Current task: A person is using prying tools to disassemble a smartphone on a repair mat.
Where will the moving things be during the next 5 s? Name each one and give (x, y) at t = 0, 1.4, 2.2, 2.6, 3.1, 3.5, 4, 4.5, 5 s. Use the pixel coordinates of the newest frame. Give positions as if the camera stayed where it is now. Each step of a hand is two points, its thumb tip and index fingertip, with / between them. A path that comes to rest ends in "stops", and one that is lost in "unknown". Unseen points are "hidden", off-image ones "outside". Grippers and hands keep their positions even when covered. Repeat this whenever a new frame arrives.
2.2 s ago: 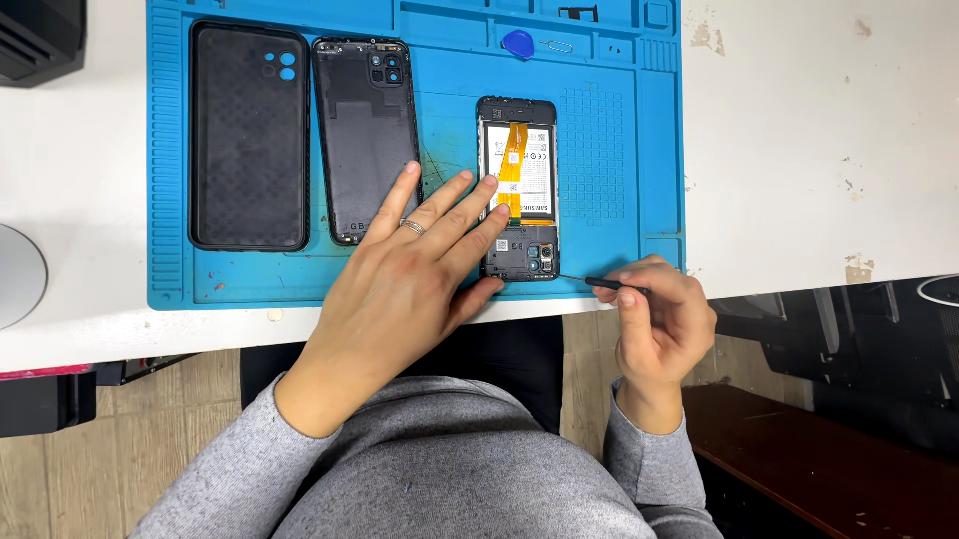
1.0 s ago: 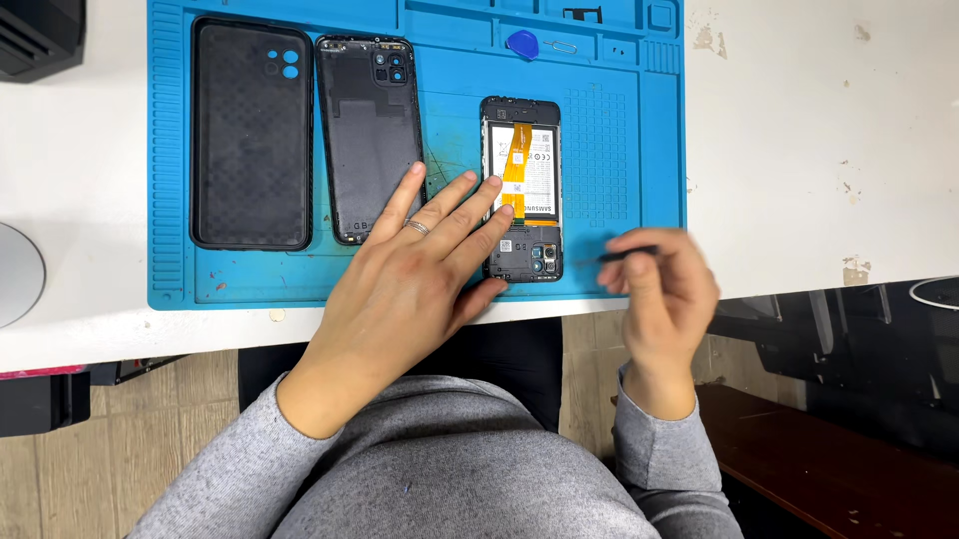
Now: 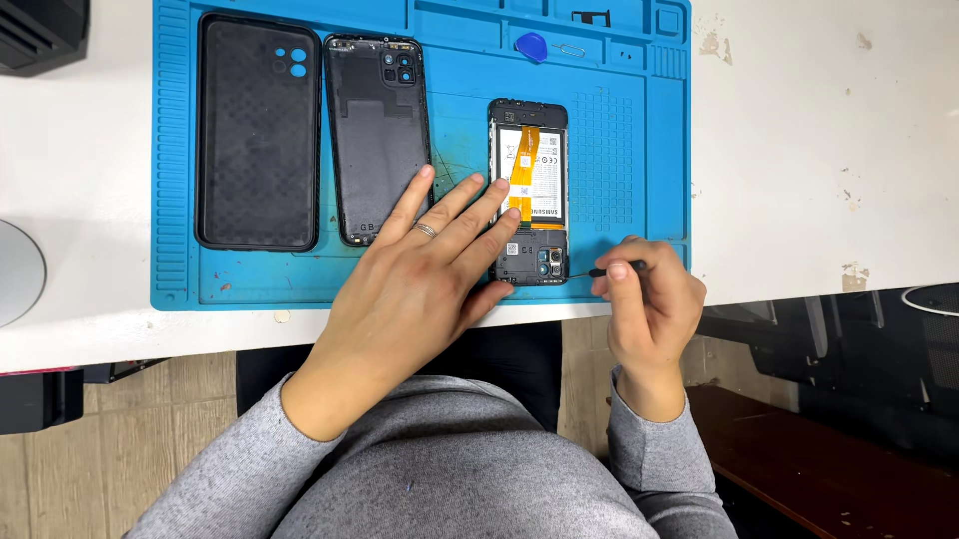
opened smartphone with exposed battery: (529, 192) (529, 192) (529, 192) (536, 189) (584, 122) (616, 154) (641, 198) (645, 211) (652, 167)
small black screwdriver: (604, 271) (601, 278) (607, 236) (637, 234) stops
left hand: (512, 283)/(517, 215) (513, 285)/(520, 217) (515, 292)/(509, 200) (515, 235)/(509, 139) (552, 168)/(553, 152) (578, 181)/(610, 142) (589, 229)/(622, 185) (480, 184)/(495, 156) (505, 209)/(525, 147)
right hand: (622, 259)/(607, 267) (593, 281)/(587, 281) (606, 226)/(625, 205) (564, 281)/(552, 258) (619, 285)/(626, 208) (713, 237)/(610, 202) (654, 217)/(688, 195) (680, 218)/(698, 219) (685, 203)/(719, 196)

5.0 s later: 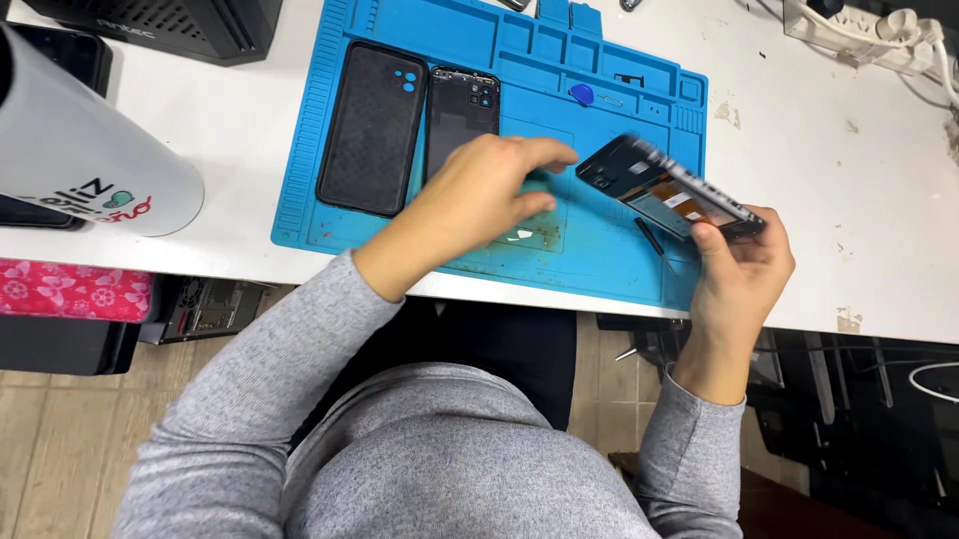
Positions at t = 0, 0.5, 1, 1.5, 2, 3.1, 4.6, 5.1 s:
opened smartphone with exposed battery: (668, 193) (674, 194) (702, 192) (596, 223) (574, 225) (558, 226) stops
small black screwdriver: (652, 240) (652, 240) (652, 240) (652, 240) hidden (645, 228) (665, 192) (654, 189)
left hand: (547, 205)/(569, 158) (581, 187)/(588, 191) (564, 165)/(587, 138) (602, 203)/(614, 207) (469, 244)/(480, 146) (512, 261)/(540, 171) (523, 245)/(541, 178) (526, 243)/(541, 177)
right hand: (694, 219)/(722, 215) (711, 225)/(719, 205) (786, 161)/(793, 141) (576, 141)/(570, 146) (528, 234)/(540, 149) (648, 235)/(655, 222) (670, 188)/(675, 182) (655, 184)/(660, 181)

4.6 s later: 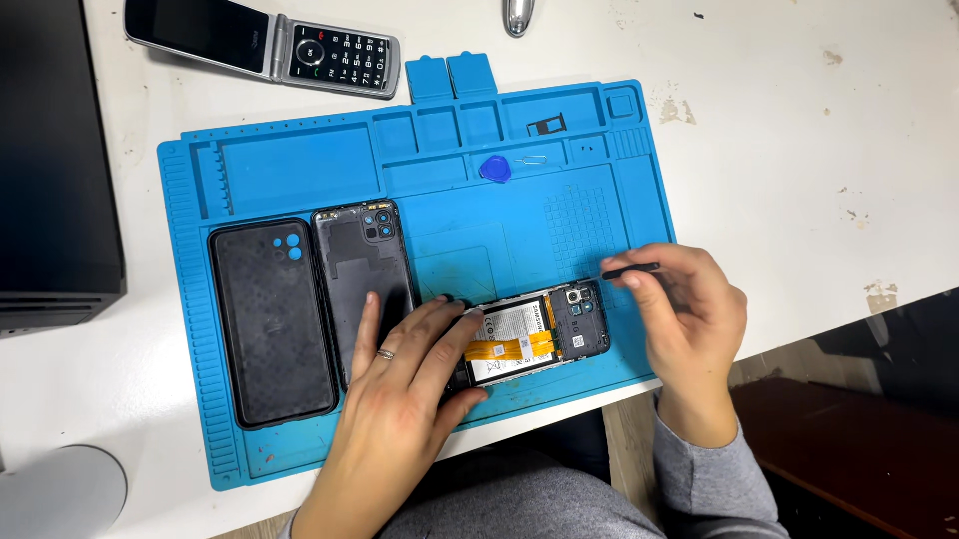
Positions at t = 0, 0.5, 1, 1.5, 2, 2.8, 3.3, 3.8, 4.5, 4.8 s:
small black screwdriver: (626, 271) (608, 266) (593, 269) (589, 276) (595, 323) (603, 312) (596, 313) (592, 304) (580, 305) (582, 299)
right hand: (630, 269)/(634, 258) (612, 265)/(616, 257) (611, 271)/(598, 259) (620, 272)/(597, 270) (613, 286)/(588, 274) (601, 260)/(611, 267) (611, 268)/(606, 272) (588, 265)/(605, 233) (605, 258)/(604, 266) (615, 257)/(605, 258)

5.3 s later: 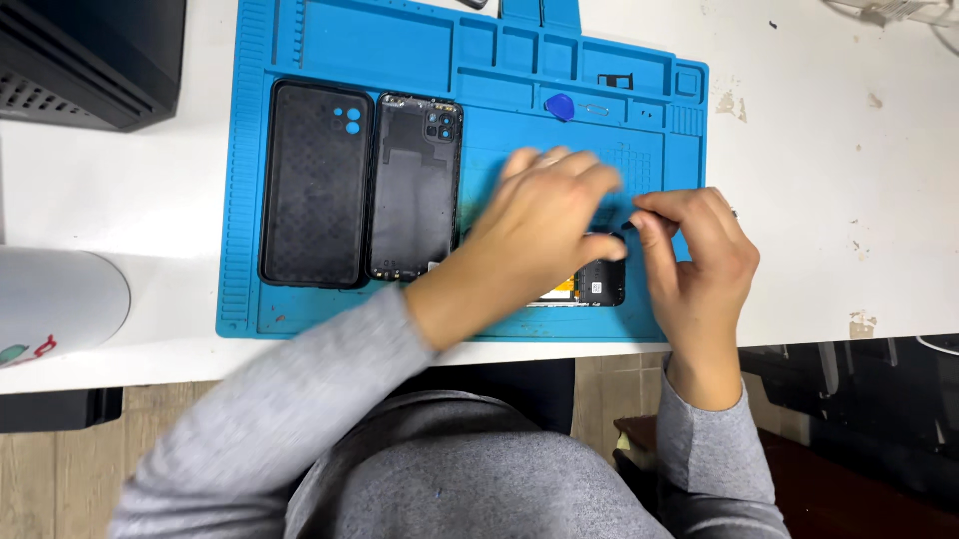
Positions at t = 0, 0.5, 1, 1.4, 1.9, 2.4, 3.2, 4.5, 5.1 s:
opened smartphone with exposed battery: (557, 284) (547, 267) stops
small black screwdriver: (628, 226) (642, 229) (634, 225) (635, 227) (632, 238) (589, 150) (654, 207) (642, 214) (641, 227)
left hand: (624, 265)/(613, 215) (516, 315)/(497, 218) (520, 309)/(497, 218) stops
right hand: (637, 206)/(634, 202) (656, 220)/(651, 203) (656, 221)/(639, 192) (647, 223)/(667, 184) (629, 229)/(643, 229) (582, 168)/(596, 150) (659, 202)/(674, 179) (646, 210)/(654, 198) (659, 214)/(658, 219)

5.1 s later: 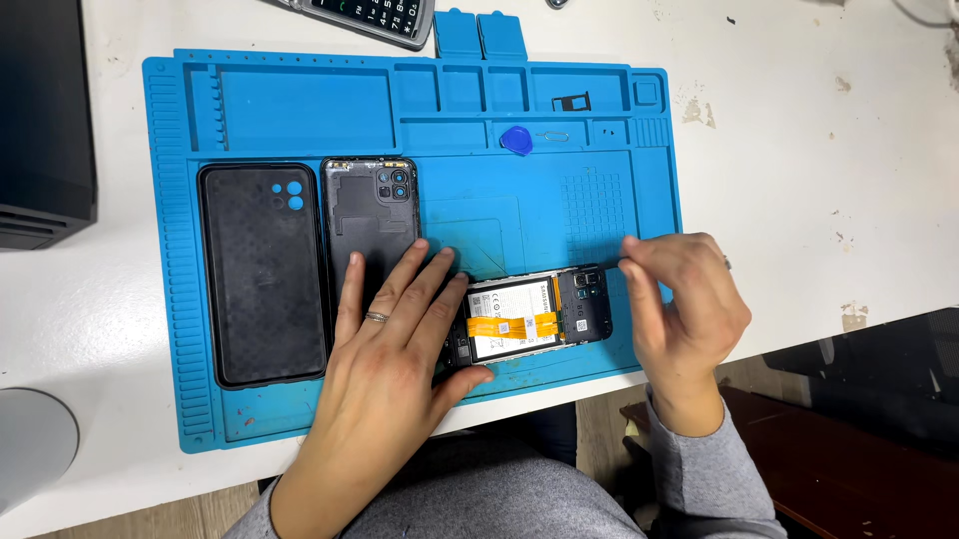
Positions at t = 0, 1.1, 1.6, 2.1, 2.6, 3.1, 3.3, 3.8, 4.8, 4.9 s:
small black screwdriver: (616, 265) (627, 312) (663, 282) (641, 269) (617, 258) (613, 258) (608, 261) (611, 254) (603, 262) (603, 265)
right hand: (633, 255)/(632, 259) (637, 250)/(635, 233) (671, 295)/(669, 292) (657, 263)/(647, 253) (635, 253)/(625, 254) (631, 252)/(620, 253) (632, 258)/(609, 249) (617, 258)/(632, 263) (622, 269)/(611, 264) (627, 270)/(613, 262)

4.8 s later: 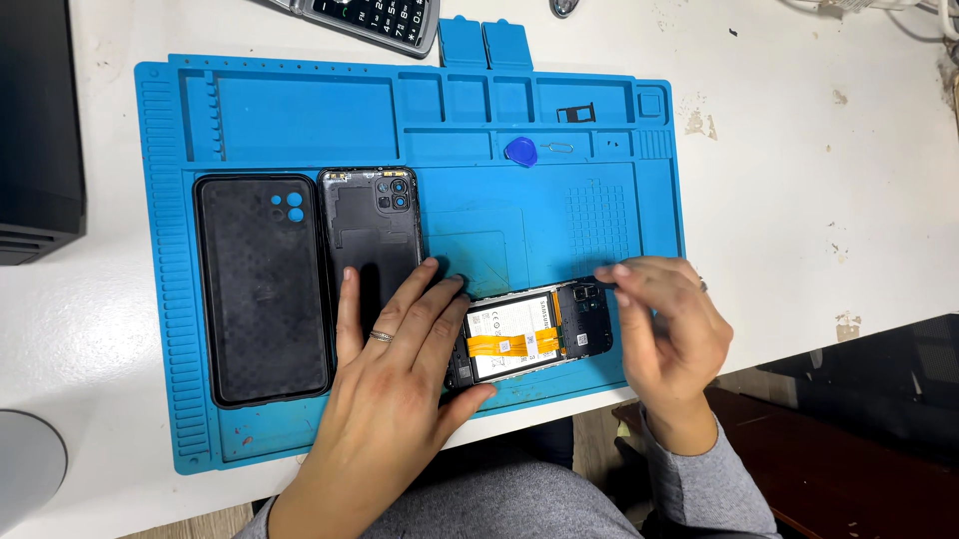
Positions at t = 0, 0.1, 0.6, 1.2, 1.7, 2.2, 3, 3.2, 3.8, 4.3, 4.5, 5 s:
small black screwdriver: (608, 280) (609, 283) (608, 286) (612, 277) (615, 276) (639, 283) (610, 281) (606, 281) (605, 277) (614, 277) stops
right hand: (626, 285)/(616, 280) (632, 286)/(618, 279) (617, 293)/(616, 281) (630, 282)/(645, 276) (637, 276)/(641, 276) (637, 289)/(636, 260) (634, 267)/(628, 259) (625, 274)/(626, 253) (626, 273)/(620, 265) (641, 276)/(641, 240) (649, 280)/(657, 280) (634, 278)/(629, 273)

